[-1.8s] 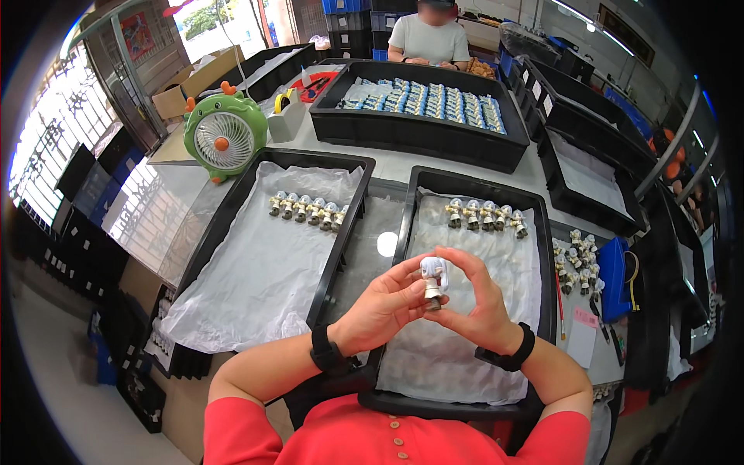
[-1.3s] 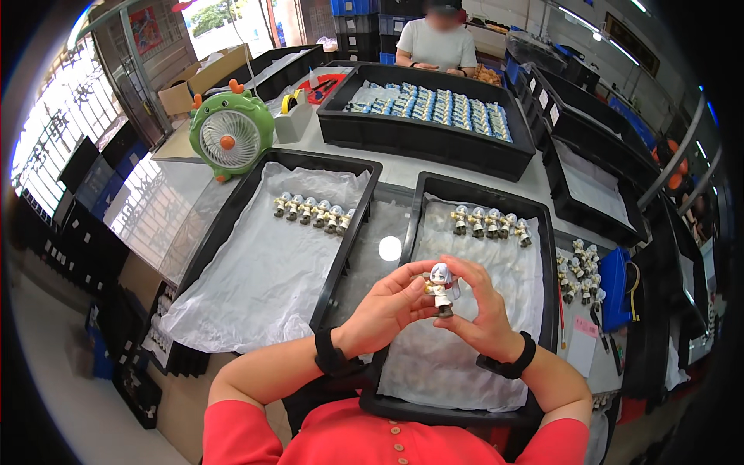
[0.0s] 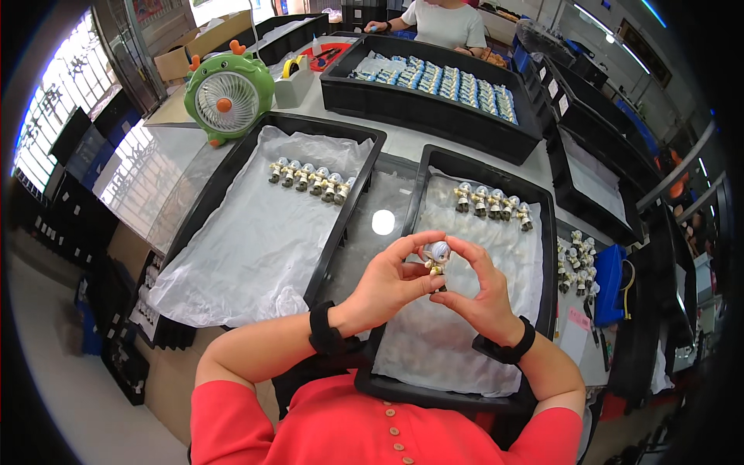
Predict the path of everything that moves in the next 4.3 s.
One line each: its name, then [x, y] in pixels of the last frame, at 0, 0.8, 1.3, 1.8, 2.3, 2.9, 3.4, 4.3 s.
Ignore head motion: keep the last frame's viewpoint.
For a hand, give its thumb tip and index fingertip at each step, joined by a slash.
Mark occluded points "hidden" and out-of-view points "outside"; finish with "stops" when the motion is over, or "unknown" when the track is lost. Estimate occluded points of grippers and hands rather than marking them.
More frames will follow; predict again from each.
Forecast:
small white-haired figurine: [437, 266] [416, 232] [261, 151] [269, 166] stops
left hand: [440, 280]/[441, 234] [426, 229]/[428, 202] [268, 155]/[257, 147] [270, 166]/[263, 159] [267, 166]/[259, 149] [232, 361]/[231, 354] [294, 381]/[297, 382] [304, 351]/[312, 354]
right hand: [436, 298]/[451, 241] [448, 288]/[466, 229] [450, 277]/[464, 225] [449, 277]/[456, 234] [442, 282]/[441, 251] unknown

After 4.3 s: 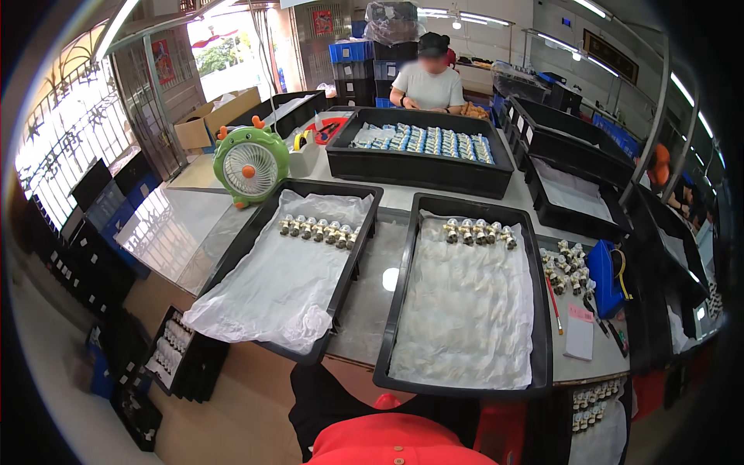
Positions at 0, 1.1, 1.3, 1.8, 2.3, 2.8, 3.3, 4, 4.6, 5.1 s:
small white-haired figurine: [452, 231] [452, 231] [452, 231] [452, 231] [452, 231] [452, 231] [453, 235] [439, 274] [427, 274] [429, 272]
left hand: [325, 395]/[333, 399] [289, 395]/[305, 397] [301, 392]/[304, 379] outside/[367, 427] [420, 406]/[450, 368] [435, 310]/[450, 307] [431, 284]/[443, 284] [423, 261]/[439, 262] [419, 266]/[431, 259] [418, 264]/[430, 253]
right hand: [487, 403]/[476, 411] [495, 403]/[471, 408] [498, 430]/[487, 417] unknown

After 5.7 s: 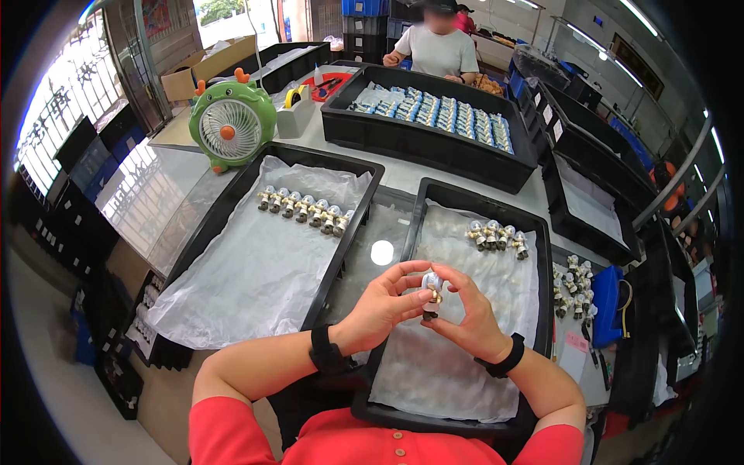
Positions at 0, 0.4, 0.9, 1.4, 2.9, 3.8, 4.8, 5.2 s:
left hand: [424, 289]/[430, 267] [419, 282]/[428, 269] [422, 284]/[430, 274] [419, 283]/[433, 272] [423, 284]/[428, 267] [422, 284]/[432, 270] [429, 288]/[445, 270] [427, 287]/[445, 271]

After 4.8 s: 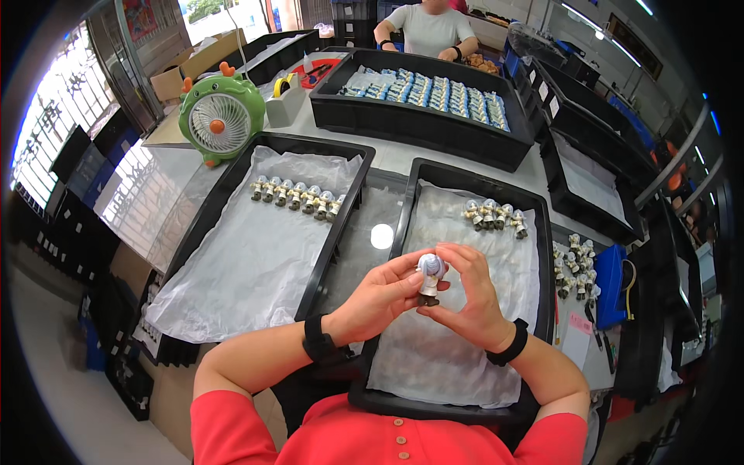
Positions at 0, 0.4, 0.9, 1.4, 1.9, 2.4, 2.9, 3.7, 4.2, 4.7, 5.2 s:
right hand: [427, 305]/[440, 251] [428, 305]/[440, 252] [427, 308]/[438, 249] [427, 309]/[438, 252] [424, 308]/[434, 249] [422, 308]/[434, 245] [424, 310]/[434, 249] [425, 309]/[438, 247] [428, 304]/[438, 249] [431, 298]/[449, 268] [432, 296]/[446, 275]

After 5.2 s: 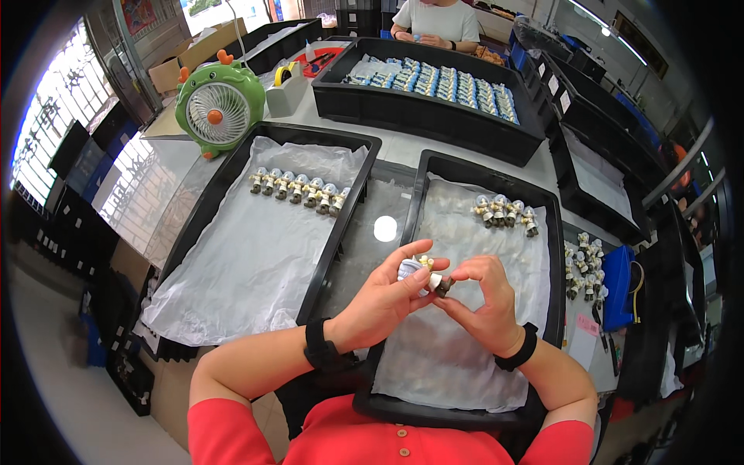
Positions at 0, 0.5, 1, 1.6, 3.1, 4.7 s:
small white-haired figurine: [425, 277] [428, 271] [439, 262] [434, 266] [445, 276] [223, 166]
left hand: [422, 269]/[432, 243] [421, 273]/[431, 237] [431, 280]/[430, 232] [428, 268]/[428, 230] [438, 286]/[441, 242] [246, 164]/[244, 156]
right hand: [442, 297]/[458, 276] [448, 293]/[459, 270] [455, 283]/[456, 261] [455, 279]/[438, 291] [436, 311]/[453, 246] [455, 287]/[461, 239]

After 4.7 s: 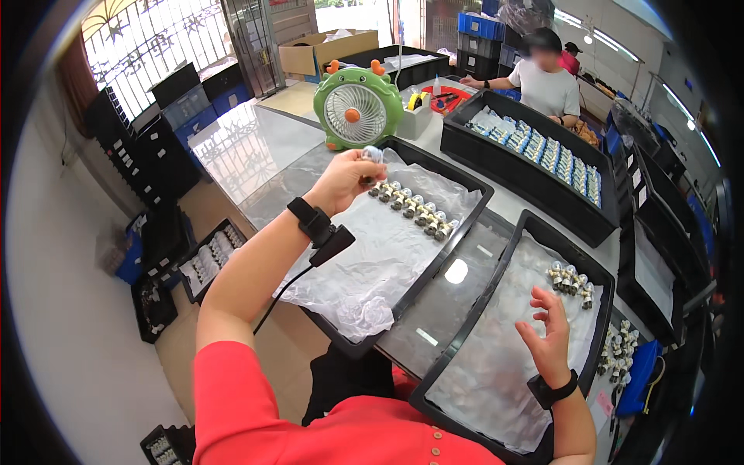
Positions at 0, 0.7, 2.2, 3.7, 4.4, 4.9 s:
small white-haired figurine: [370, 165] [369, 203] hidden [366, 243] stops
left hand: [391, 171]/[389, 164] [367, 211]/[369, 201] [442, 242]/[452, 232] [380, 246]/[379, 220] [382, 194]/[375, 183] [373, 189]/[369, 182]
right hand: [519, 328]/[536, 289] [522, 320]/[527, 300] [522, 322]/[523, 309] [518, 324]/[517, 315] stops

